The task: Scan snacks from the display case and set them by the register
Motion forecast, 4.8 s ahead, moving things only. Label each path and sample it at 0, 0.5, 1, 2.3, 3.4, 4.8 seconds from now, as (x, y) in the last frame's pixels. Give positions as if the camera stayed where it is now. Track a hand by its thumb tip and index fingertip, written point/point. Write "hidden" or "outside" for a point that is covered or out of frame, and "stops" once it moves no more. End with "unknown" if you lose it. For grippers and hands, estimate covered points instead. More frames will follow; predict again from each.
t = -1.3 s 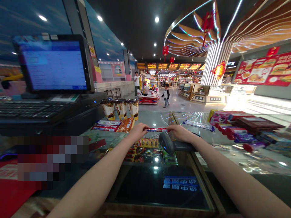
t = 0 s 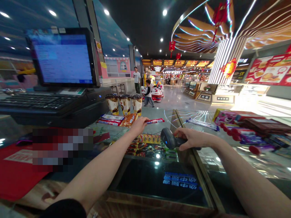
red snack stick: (155, 121) (154, 121) (154, 121) (154, 122) (157, 123) (131, 114)
black handheld barcode scanner: (175, 140) (174, 140) (174, 133) (174, 139) (168, 145) (168, 145)
left hand: (147, 124)/(150, 122) (146, 124)/(149, 121) (145, 124)/(149, 121) (145, 124)/(149, 121) (149, 125)/(153, 122) (121, 117)/(121, 115)
right hand: (180, 149)/(175, 139) (183, 149)/(176, 139) (179, 141)/(178, 133) (179, 151)/(177, 138) (166, 126)/(165, 124) (142, 118)/(141, 116)

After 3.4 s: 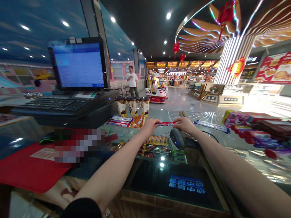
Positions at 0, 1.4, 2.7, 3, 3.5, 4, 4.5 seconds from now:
red snack stick: (165, 124) (139, 116) (120, 121) (120, 121) (120, 122) (120, 122) (124, 116)
left hand: (157, 126)/(160, 123) (130, 118)/(131, 116) (113, 123)/(115, 121) (113, 123)/(115, 121) (113, 124)/(115, 122) (112, 124)/(115, 122) (120, 121)/(122, 121)
right hand: (174, 127)/(173, 125) (150, 119)/(149, 117) (130, 123)/(131, 122) (130, 123)/(131, 122) (129, 124)/(130, 123) (130, 125)/(130, 124) (138, 121)/(137, 121)

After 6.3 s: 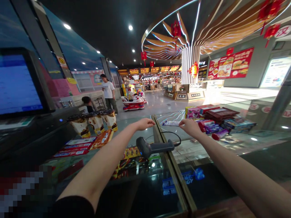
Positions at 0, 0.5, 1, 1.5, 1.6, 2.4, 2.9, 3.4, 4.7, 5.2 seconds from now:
white and blue snack stick: (171, 123) (173, 123) (175, 123) (170, 126) (168, 126) (150, 129) (142, 132) (138, 134) (135, 134) (134, 134)
left hand: (153, 126)/(155, 126) (162, 127)/(166, 123) (164, 130)/(168, 125) (159, 132)/(164, 126) (157, 132)/(162, 127) (140, 134)/(143, 131) (134, 136)/(134, 137) (129, 137)/(129, 137) (125, 138)/(124, 139) (124, 137)/(123, 139)
right hand: (181, 125)/(180, 126) (184, 125)/(182, 124) (185, 127)/(182, 124) (180, 128)/(177, 126) (178, 128)/(175, 126) (160, 127)/(159, 128) (153, 129)/(152, 129) (149, 131)/(149, 132) (159, 159)/(153, 147) (159, 153)/(153, 144)

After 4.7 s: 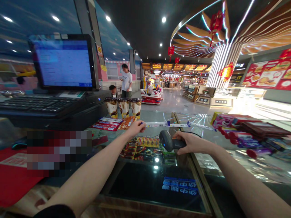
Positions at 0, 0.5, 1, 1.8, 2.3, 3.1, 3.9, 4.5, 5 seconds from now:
white and blue snack stick: (157, 124) (156, 124) (156, 124) (156, 124) (157, 124) (147, 117) (111, 121) (107, 124) (108, 124)
left hand: (148, 125)/(146, 126) (148, 124)/(146, 125) (148, 124)/(145, 125) (148, 124)/(145, 125) (148, 124)/(146, 126) (137, 118)/(138, 117) (100, 121)/(101, 120) (95, 127)/(100, 123) (94, 130)/(101, 126)
right hand: (179, 153)/(174, 141) (181, 148)/(175, 138) (181, 148)/(176, 138) (176, 143)/(174, 140) (171, 126)/(169, 123) (162, 119)/(161, 118) (127, 125)/(124, 124) (120, 129)/(118, 129) (120, 130)/(118, 130)

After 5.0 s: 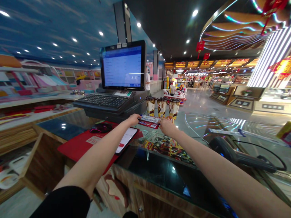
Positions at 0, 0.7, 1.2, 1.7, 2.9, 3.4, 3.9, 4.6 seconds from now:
white and blue snack stick: (225, 133) (225, 133) (225, 133) (225, 133) (215, 126) stops
left hand: (138, 123)/(142, 120) (139, 124)/(143, 122) (140, 122)/(144, 119) (146, 119)/(150, 116) (200, 118)/(202, 118) (208, 121)/(210, 121) (208, 125)/(208, 122) (209, 128)/(210, 124)
right hand: (161, 126)/(158, 125) (157, 127)/(157, 125) (160, 126)/(159, 124) (170, 124)/(169, 124) (231, 124)/(227, 127) (251, 130)/(242, 130) unknown

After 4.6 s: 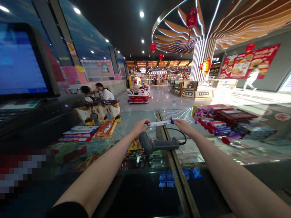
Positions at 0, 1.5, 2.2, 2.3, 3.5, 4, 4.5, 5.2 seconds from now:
white and blue snack stick: (160, 123) (138, 130) (139, 132) (139, 132) stops
left hand: (149, 127)/(150, 124) (123, 134)/(129, 130) (125, 134)/(127, 134) stops
right hand: (175, 122)/(171, 122) (152, 131)/(151, 136) (154, 136)/(152, 137) (155, 144)/(152, 138) (165, 150)/(158, 141) (164, 151)/(157, 142) (163, 155)/(157, 143) (160, 134)/(157, 134)

